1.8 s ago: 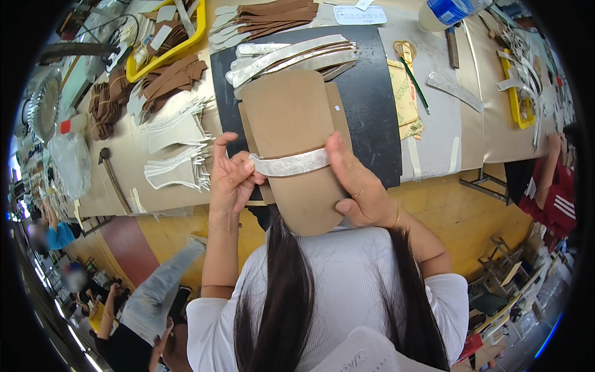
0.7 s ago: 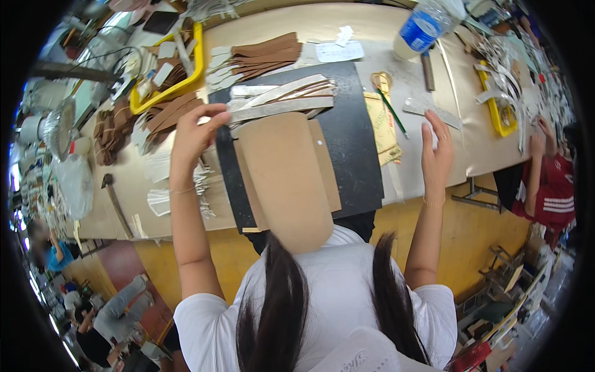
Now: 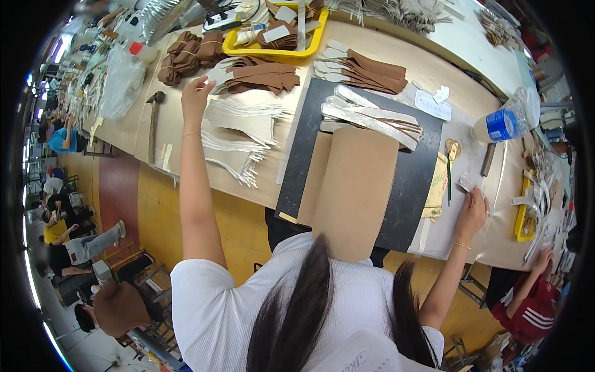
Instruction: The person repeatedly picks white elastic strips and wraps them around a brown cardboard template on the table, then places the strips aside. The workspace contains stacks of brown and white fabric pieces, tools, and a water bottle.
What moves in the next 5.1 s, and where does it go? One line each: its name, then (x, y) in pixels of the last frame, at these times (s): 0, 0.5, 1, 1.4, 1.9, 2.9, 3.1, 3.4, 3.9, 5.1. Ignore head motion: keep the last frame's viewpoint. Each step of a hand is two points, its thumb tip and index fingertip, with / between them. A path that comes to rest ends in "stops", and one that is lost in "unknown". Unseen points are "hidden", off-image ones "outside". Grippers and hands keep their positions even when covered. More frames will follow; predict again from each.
brown strap with grey tab: hidden (261, 79) (385, 193) (363, 198) (359, 190) (358, 190) (359, 190) (356, 190) (353, 192) (344, 194)
white curved strip: (470, 189) (496, 225) (513, 191) (413, 190) (351, 195) (358, 197) (359, 198) (357, 197) (353, 200) (343, 201)
left hand: (213, 82)/(207, 77) (232, 77)/(227, 75) (329, 169)/(339, 157) (320, 180)/(329, 173) (320, 185)/(332, 174) (315, 185)/(321, 167) (315, 185)/(319, 159) (316, 184)/(319, 156) (296, 177)/(296, 145) (303, 177)/(304, 144)
right hand: (471, 196)/(473, 191) (507, 213)/(509, 209) (512, 200)/(514, 191) (427, 199)/(428, 198) (366, 195)/(371, 199) (380, 203)/(393, 194) (379, 201)/(395, 193) (377, 200)/(393, 194) (400, 211)/(409, 199) (409, 194)/(412, 188)

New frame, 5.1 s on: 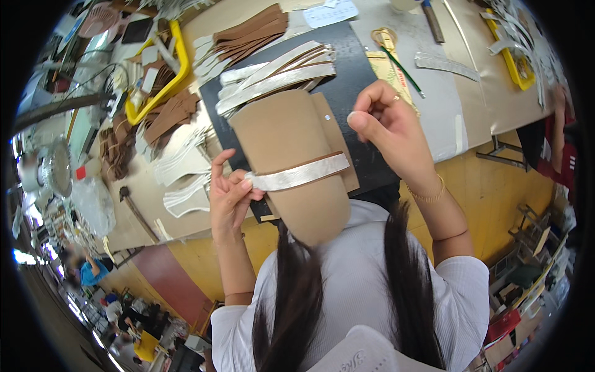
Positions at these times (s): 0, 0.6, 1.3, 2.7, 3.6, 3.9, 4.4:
brown strap with grey tab: (299, 166) (285, 172) (296, 164) (275, 72) hidden hidden hidden
white curved strip: (301, 174) (287, 177) (297, 172) (278, 78) hidden hidden hidden
white curved strip: (446, 64) (446, 64) (446, 64) (444, 67) (266, 159) (186, 214) hidden
left hand: (248, 181)/(232, 150) (249, 181)/(229, 153) (252, 178)/(235, 150) (229, 100)/(227, 92) (187, 213)/(181, 208) (190, 240)/(181, 235) (285, 337)/(276, 302)
right hand: (339, 135)/(345, 121) (311, 242)/(277, 193) (372, 176)/(348, 139) (439, 70)/(437, 58) (397, 9)/(398, 2) (181, 189)/(173, 195) unknown

